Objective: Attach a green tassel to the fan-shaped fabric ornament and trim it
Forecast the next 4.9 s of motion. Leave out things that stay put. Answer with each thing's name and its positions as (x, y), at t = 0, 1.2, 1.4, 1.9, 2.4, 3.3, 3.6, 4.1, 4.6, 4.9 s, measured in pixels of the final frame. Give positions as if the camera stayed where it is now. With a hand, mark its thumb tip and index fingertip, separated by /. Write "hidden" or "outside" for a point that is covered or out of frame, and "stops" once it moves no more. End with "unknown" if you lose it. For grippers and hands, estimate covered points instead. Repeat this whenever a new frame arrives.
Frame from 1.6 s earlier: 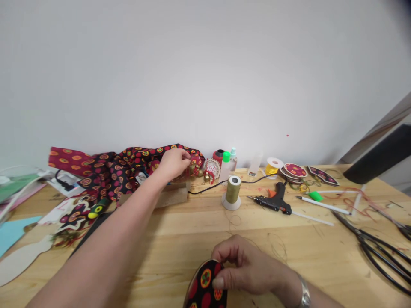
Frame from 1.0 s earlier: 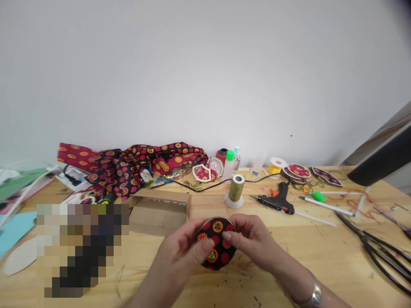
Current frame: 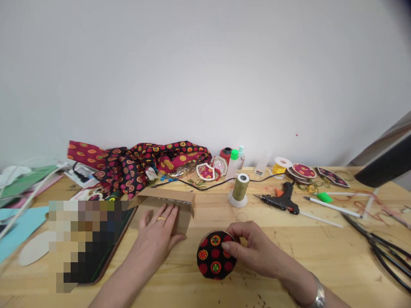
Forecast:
round black patterned fabric piece: (216, 255) (225, 247) (225, 247) (222, 230) (228, 223) (223, 235) (222, 236) (224, 243) (215, 218) (209, 214)
shallow brown cardboard box: (164, 212) (159, 193) (160, 192) (167, 191) stops
left hand: (179, 230)/(178, 210) (187, 190)/(197, 188) (190, 195)/(197, 187) (227, 230)/(228, 219) (226, 218)/(229, 216) (221, 222)/(224, 224) (214, 216)/(221, 219) (220, 219)/(225, 223) (214, 214)/(213, 205) (207, 208)/(203, 197)
right hand: (223, 245)/(226, 254) (232, 233)/(234, 241) (233, 234)/(233, 240) (230, 224)/(229, 231) (233, 215)/(234, 222) (227, 226)/(227, 232) (228, 226)/(228, 233) (227, 227)/(232, 237) (270, 194)/(265, 196) (286, 239)/(287, 248)

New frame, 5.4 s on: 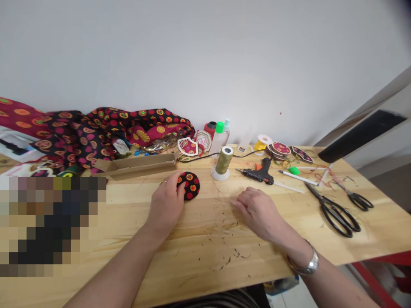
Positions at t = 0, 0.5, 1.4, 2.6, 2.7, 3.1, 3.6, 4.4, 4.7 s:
round black patterned fabric piece: (186, 186) (187, 185) (194, 199) stops
thin strand of gold thread: (230, 210) (227, 200) (220, 203) (236, 199) (228, 202) (234, 188) (216, 145) (234, 137) (237, 139)
left hand: (182, 183)/(184, 172) (183, 183)/(185, 175) (218, 206)/(215, 198) (175, 197)/(173, 203) (175, 197)/(176, 192) (225, 193)/(230, 171) (220, 154)/(226, 162) (221, 160)/(227, 163) (218, 162)/(221, 166)
right hand: (234, 199)/(242, 213) (230, 197)/(227, 201) (224, 201)/(224, 206) (323, 196)/(318, 207) (331, 192)/(324, 203) (240, 169)/(250, 188) (216, 119)/(229, 139) (241, 104)/(250, 119) (254, 104)/(262, 120)

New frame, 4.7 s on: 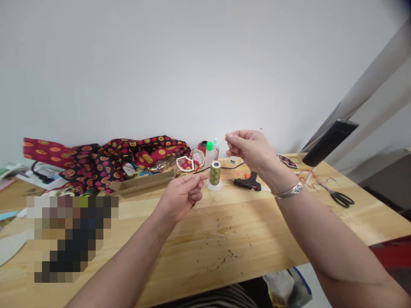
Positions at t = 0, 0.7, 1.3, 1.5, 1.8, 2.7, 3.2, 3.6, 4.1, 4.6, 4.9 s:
thin strand of gold thread: (216, 157) (222, 161) (224, 171) (226, 168) (231, 167) (236, 172) (236, 182) (239, 178) (239, 178) (237, 179) (233, 185)
left hand: (204, 175)/(208, 178) (205, 179)/(205, 184) (209, 184)/(209, 189) (209, 184)/(208, 191) (210, 183)/(211, 190) (215, 186)/(213, 193) (216, 188)/(213, 194) (217, 190)/(214, 196) (212, 191)/(211, 198) (207, 190)/(207, 198) (204, 191)/(203, 200)
right hand: (224, 134)/(231, 144) (235, 139)/(246, 146) (241, 160)/(246, 164) (244, 150)/(248, 153) (252, 146)/(256, 148) (264, 153)/(268, 157) (262, 175)/(262, 175) (265, 165)/(272, 170) (268, 163)/(272, 167) (270, 163)/(273, 168) (268, 173)/(272, 179)

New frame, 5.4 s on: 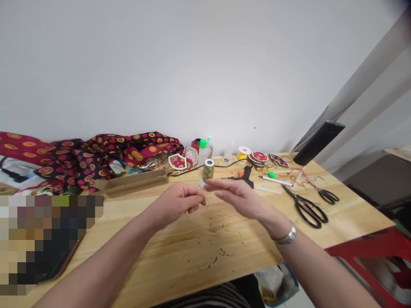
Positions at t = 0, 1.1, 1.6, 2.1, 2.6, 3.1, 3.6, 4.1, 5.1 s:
thin strand of gold thread: (207, 199) (209, 197) (217, 203) (216, 200) (215, 199) (221, 191) (211, 203) (212, 200) (217, 202)
left hand: (205, 199)/(202, 209) (199, 192)/(196, 202) (213, 200)/(217, 183) (214, 202)/(218, 204) (205, 200)/(206, 208) (189, 189)/(190, 197) (206, 199)/(204, 212) (210, 198)/(210, 209) (209, 198)/(218, 192)
right hand: (216, 193)/(206, 185) (222, 196)/(222, 203) (222, 198)/(221, 206) (217, 199)/(221, 208) (223, 201)/(225, 207) (255, 192)/(262, 201) (231, 194)/(222, 191) (215, 201)/(214, 207) (221, 199)/(220, 207)

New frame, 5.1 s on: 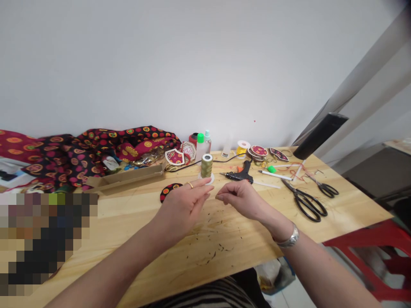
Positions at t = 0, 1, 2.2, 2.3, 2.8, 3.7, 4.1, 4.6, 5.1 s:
thin strand of gold thread: (215, 198) (210, 195) (213, 190) (213, 190) (214, 192) (207, 200) (213, 196) (205, 212) (203, 214)
left hand: (206, 194)/(215, 187) (196, 197)/(196, 207) (182, 200)/(181, 210) (182, 200)/(181, 210) (185, 199)/(186, 207) (187, 204)/(188, 213) (186, 206)/(187, 216) (176, 201)/(186, 185) (204, 219)/(215, 212)
right hand: (218, 195)/(218, 203) (227, 192)/(225, 198) (248, 178)/(250, 184) (248, 178)/(250, 184) (248, 182)/(250, 189) (229, 194)/(229, 201) (244, 186)/(246, 194) (222, 206)/(218, 217) (211, 213)/(207, 226)

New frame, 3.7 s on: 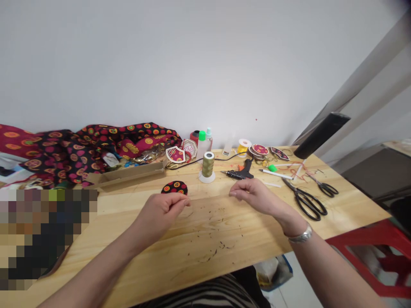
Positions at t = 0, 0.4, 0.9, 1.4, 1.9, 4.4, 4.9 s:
thin strand of gold thread: (209, 198) (215, 194) (208, 209) (205, 212) (209, 214) (199, 205) (200, 206)
left hand: (190, 201)/(190, 211) (188, 204)/(189, 213) (179, 199)/(189, 182) (207, 217)/(217, 210) (206, 216)/(209, 224) (192, 208)/(197, 203) (192, 210)/(198, 205)
right hand: (231, 192)/(231, 199) (246, 185)/(248, 192) (225, 204)/(221, 214) (213, 211)/(209, 224) (217, 205)/(218, 214) unknown

